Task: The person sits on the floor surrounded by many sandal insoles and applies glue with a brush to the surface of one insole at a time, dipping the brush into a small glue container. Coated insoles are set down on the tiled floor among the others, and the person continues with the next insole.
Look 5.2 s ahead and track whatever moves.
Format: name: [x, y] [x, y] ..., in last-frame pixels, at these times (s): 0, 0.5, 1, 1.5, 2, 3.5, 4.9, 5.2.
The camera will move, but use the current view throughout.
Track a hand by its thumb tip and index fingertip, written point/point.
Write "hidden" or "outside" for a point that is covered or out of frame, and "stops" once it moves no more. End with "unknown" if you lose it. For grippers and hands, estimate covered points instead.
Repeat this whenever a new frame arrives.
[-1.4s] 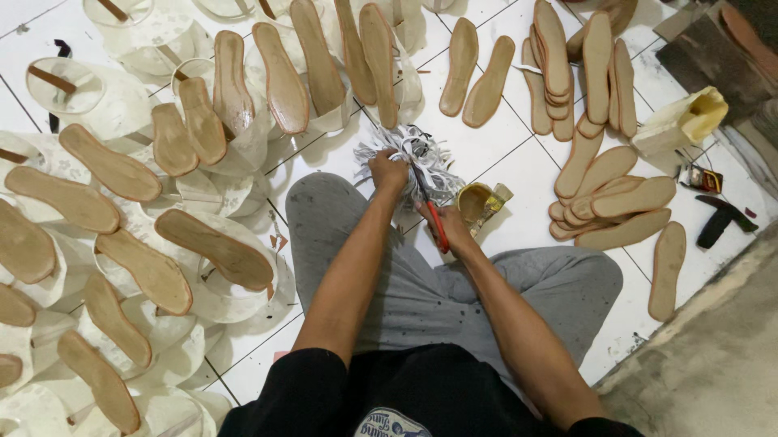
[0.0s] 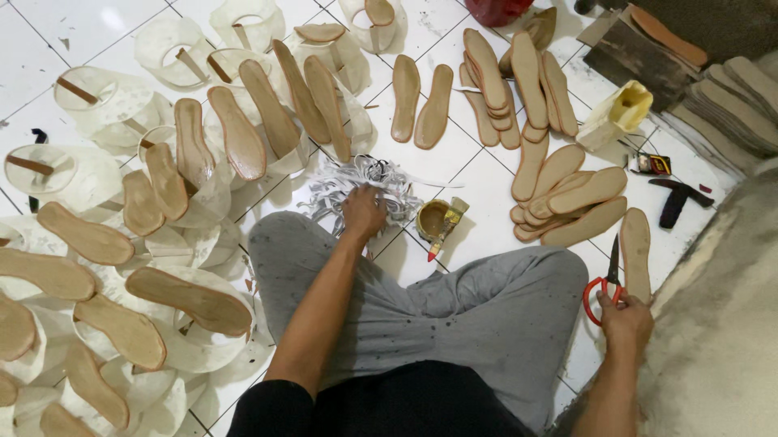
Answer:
red-handled scissors: [609, 288] [602, 306] stops
glue brush with red tip: [446, 228] [446, 228] [446, 228] [446, 228] [446, 228] [446, 228] [450, 224] [486, 216]
left hand: [385, 196]/[380, 185] [378, 224]/[372, 197] [342, 203]/[346, 168] [386, 186]/[395, 169] [414, 209]/[416, 186] [418, 196]/[420, 175] [417, 238]/[418, 203] [429, 240]/[417, 203]
right hand: [597, 291]/[618, 294] [569, 265]/[599, 252] [542, 254]/[563, 239] [548, 252]/[579, 238] [556, 254]/[583, 236] [556, 242]/[583, 228] [435, 249]/[424, 232] [480, 222]/[484, 211]

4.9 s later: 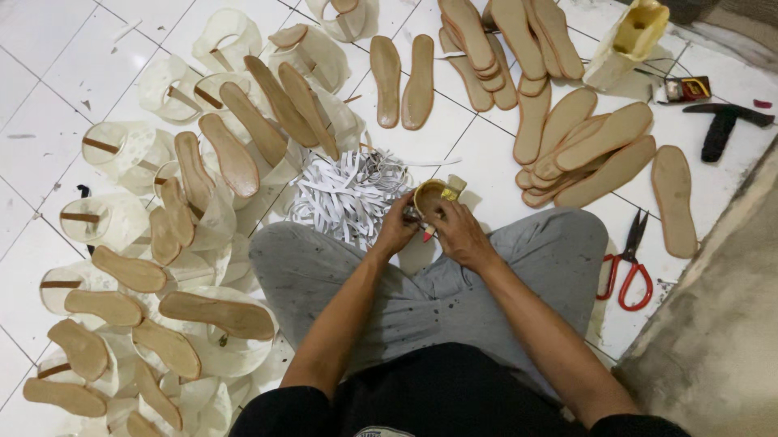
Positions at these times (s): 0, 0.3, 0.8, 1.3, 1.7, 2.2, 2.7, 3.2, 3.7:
glue brush with red tip: [444, 204] [478, 189] [530, 184] [509, 183] [501, 188] [483, 199] [477, 205] [498, 190] [518, 182]
tan insole: [531, 124] [531, 124] [531, 124] [531, 124] [531, 124] [531, 124] [533, 116] [456, 189] [398, 240]
left hand: [424, 222]/[418, 186] [436, 221]/[417, 186] [422, 222]/[410, 188] [361, 249]/[362, 226] [300, 243]/[283, 226] [507, 174]/[509, 155] [543, 140]/[526, 97] [452, 197]/[436, 166] [361, 255]/[396, 208]
right hand: [440, 231]/[423, 215] [479, 195]/[482, 182] [523, 182]/[546, 169] [498, 184]/[500, 177] [487, 189]/[489, 181] [466, 204]/[467, 207] [462, 212]/[464, 213] [477, 193]/[475, 187] [508, 175]/[507, 167]

